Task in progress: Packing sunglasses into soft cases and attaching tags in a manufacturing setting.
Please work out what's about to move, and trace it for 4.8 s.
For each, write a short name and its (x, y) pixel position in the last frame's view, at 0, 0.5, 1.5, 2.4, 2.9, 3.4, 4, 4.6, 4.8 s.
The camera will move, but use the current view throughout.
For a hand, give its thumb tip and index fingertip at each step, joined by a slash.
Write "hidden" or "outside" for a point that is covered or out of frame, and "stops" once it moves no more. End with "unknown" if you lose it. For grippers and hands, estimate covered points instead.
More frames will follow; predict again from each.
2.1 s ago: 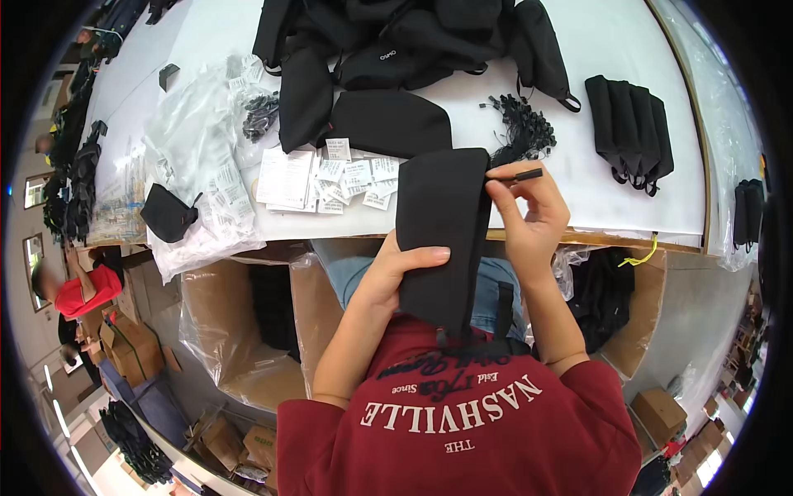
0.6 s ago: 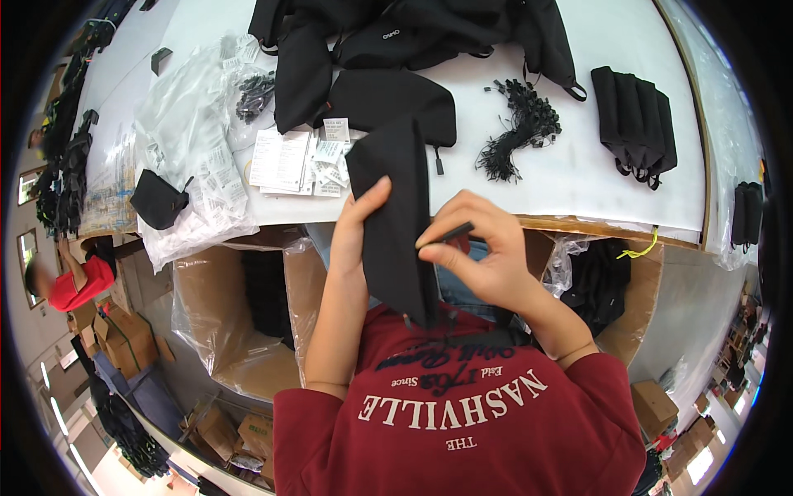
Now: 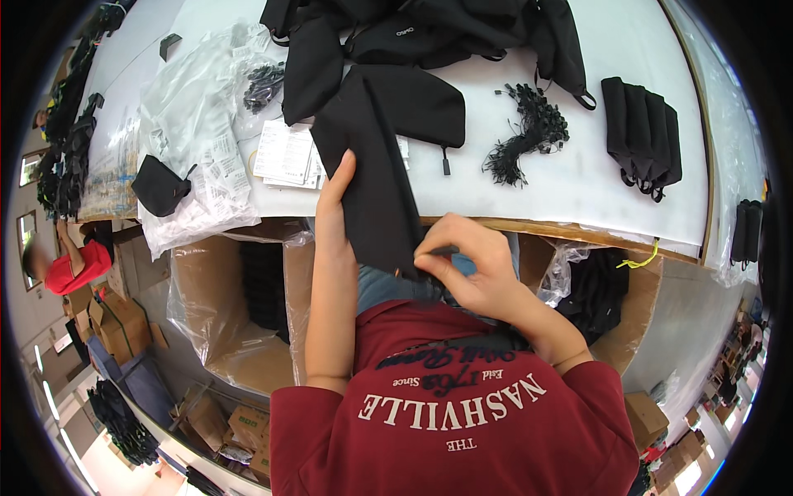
black zippered soft case: (369, 180) (405, 180) (404, 183) (428, 181) (462, 195) (463, 201) (473, 232) (450, 221) (463, 232)
left hand: (341, 158)/(370, 147) (403, 239)/(420, 201) (407, 249)/(426, 199) (424, 239)/(438, 194) (442, 237)/(462, 216) (450, 239)/(452, 197) (445, 249)/(467, 218) (448, 172)/(455, 152) (441, 213)/(460, 187)
right hand: (417, 266)/(418, 260) (434, 185)/(441, 181) (430, 251)/(436, 244) (454, 213)/(455, 211) (514, 123)/(523, 121) (526, 156)/(529, 151) (513, 167)/(515, 169) (498, 174)/(501, 167) (502, 161)/(506, 155)

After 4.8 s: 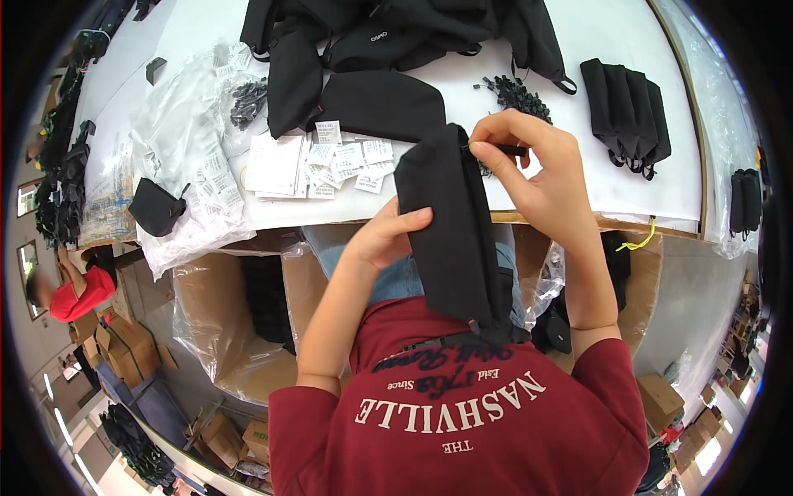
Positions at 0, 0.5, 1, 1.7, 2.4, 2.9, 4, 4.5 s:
black zippered soft case: (451, 226) (418, 223) (421, 210) (397, 173) (393, 174) (417, 181) (709, 114) (665, 126)
left hand: (427, 209)/(446, 182) (421, 185)/(430, 182) (416, 172)/(430, 171) (391, 166)/(400, 157) (387, 162)/(397, 155) (367, 202)/(357, 167) (263, 170)/(230, 160) (261, 169)/(235, 167)
right hand: (481, 150)/(485, 144) (468, 194)/(470, 188) (467, 185)/(466, 180) (436, 271)/(435, 264) (437, 265)/(434, 256) (461, 216)/(436, 165) (707, 148)/(717, 143) (665, 147)/(668, 138)

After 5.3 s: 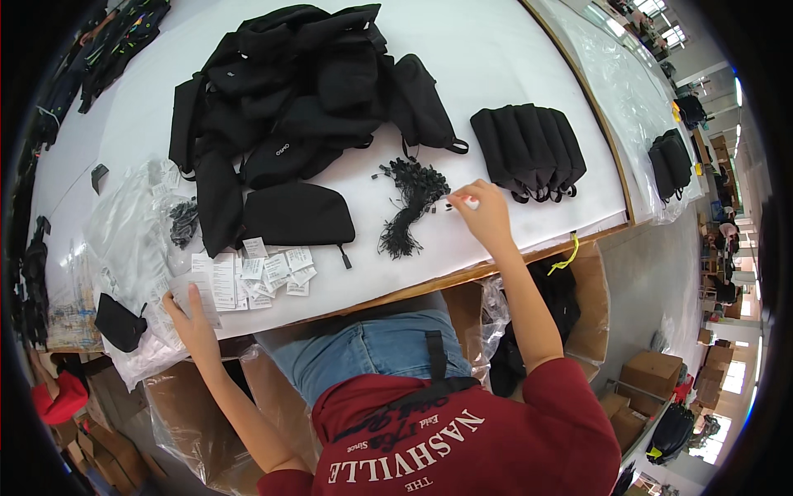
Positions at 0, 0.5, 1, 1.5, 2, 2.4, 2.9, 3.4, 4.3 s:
black zippered soft case: (297, 215) (297, 215) (297, 215) (297, 215) (297, 215) (297, 215) (297, 215) (295, 215) (345, 251)
black and white hang tag: (213, 281) (218, 281) (227, 286) (344, 293) (356, 304) (360, 309) (377, 328) (366, 309) hidden
white tag string fastener: (471, 202) (513, 206) (470, 197) (424, 248) (376, 285) (385, 287) (375, 306) (387, 313) (359, 309)
left hand: (187, 286)/(177, 285) (240, 279)/(202, 270) (252, 283)/(212, 268) (358, 295)/(353, 279) (364, 297)/(356, 294) (366, 311)/(363, 299) (369, 310)/(367, 308) (239, 255)/(226, 249) (348, 312)/(352, 294)
right hand: (451, 199)/(458, 198) (506, 205)/(513, 204) (464, 198)/(467, 197) (430, 249)/(431, 249) (383, 295)/(386, 285) (385, 295)/(386, 286) (384, 312)/(384, 305) (384, 310)/(386, 310) (366, 309)/(363, 302)

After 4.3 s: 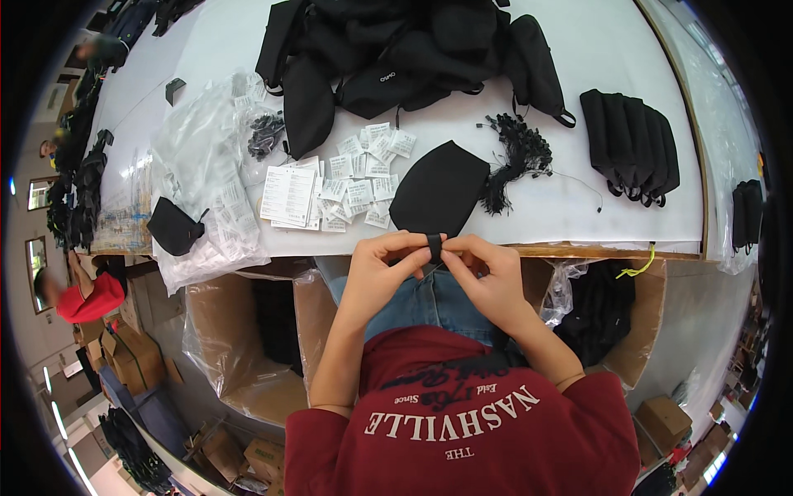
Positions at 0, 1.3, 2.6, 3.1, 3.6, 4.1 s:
black zippered soft case: (439, 192) (428, 204) (432, 207) stops
white tag string fastener: (440, 254) (419, 265) (419, 284) (413, 274) (417, 282) (427, 285)
left hand: (428, 254)/(436, 238) (398, 278)/(397, 275) (406, 281)/(399, 274) (398, 275)/(394, 272) (394, 278)/(390, 259) (399, 282)/(395, 257)
right hand: (447, 256)/(446, 248) (432, 261)/(427, 261) (430, 285)/(432, 282) (429, 282)/(428, 274) (446, 297)/(448, 286) (454, 293)/(460, 287)

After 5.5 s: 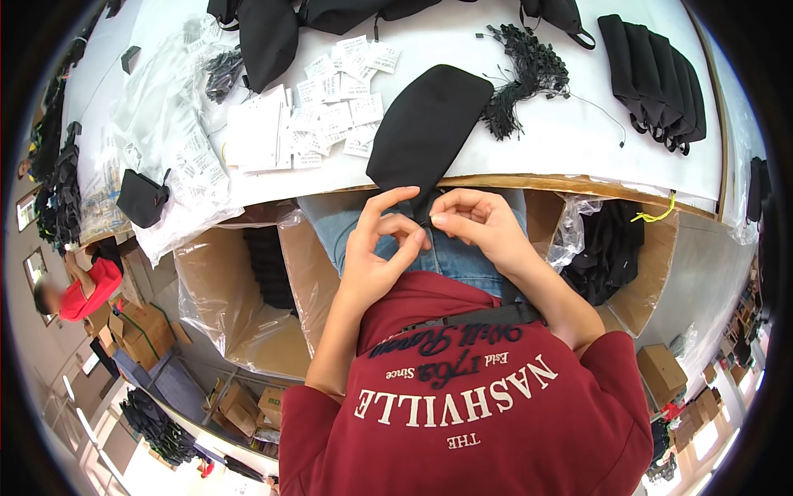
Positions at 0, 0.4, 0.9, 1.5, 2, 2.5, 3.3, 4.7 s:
black zippered soft case: (426, 129) (426, 129) (426, 129) (426, 129) (426, 129) (433, 134) (432, 183) (400, 240)
black and white hang tag: (425, 211) (423, 211) (431, 206) (439, 200) (440, 202) (469, 238) hidden (600, 140)
white tag string fastener: (429, 236) (428, 232) (428, 230) (426, 234) (425, 235) hidden hidden (528, 166)
left hand: (419, 235)/(412, 192) (420, 234)/(413, 197) (419, 233)/(416, 199) (418, 238)/(418, 225) (418, 241)/(417, 224) (450, 283)/(458, 270) (402, 211)/(410, 207) (375, 253)/(364, 243)
right hand: (437, 221)/(430, 219) (433, 221)/(425, 220) (434, 219)/(426, 219) (430, 231)/(420, 228) (431, 231)/(422, 231) (459, 164)/(454, 159) (470, 206)/(489, 198) (585, 142)/(577, 141)

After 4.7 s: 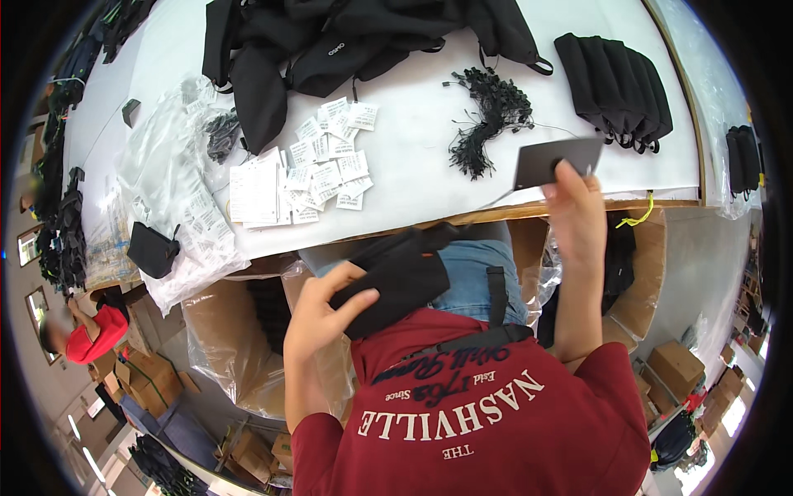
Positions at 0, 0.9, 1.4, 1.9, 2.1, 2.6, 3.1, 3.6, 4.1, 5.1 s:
black zippered soft case: (390, 280) (398, 275) (402, 270) (410, 276) (402, 273) (379, 239) (309, 234) (303, 242) (303, 241) (357, 213)
black and white hang tag: (558, 162) (428, 173) (409, 259) (400, 244) (397, 237) (386, 219) (362, 228) (338, 238) hidden hidden
white tag string fastener: (496, 200) (453, 138) hidden hidden hidden hidden hidden hidden hidden hidden
left hand: (371, 294)/(360, 287) (389, 309)/(382, 292) (399, 294)/(401, 282) (382, 264)/(385, 250) (300, 187)/(299, 170) (365, 223)/(352, 193) (316, 272)/(360, 207) (317, 277)/(349, 214) (318, 255)/(349, 218) (360, 222)/(372, 202)
right hand: (544, 168)/(537, 168) (431, 176)/(439, 195) (428, 284)/(454, 265) (440, 300)/(447, 272) (443, 285)/(446, 269) (439, 258)/(435, 245) (382, 236)/(380, 230) (391, 251)/(395, 240) (395, 241)/(397, 244) (409, 201)/(410, 189)

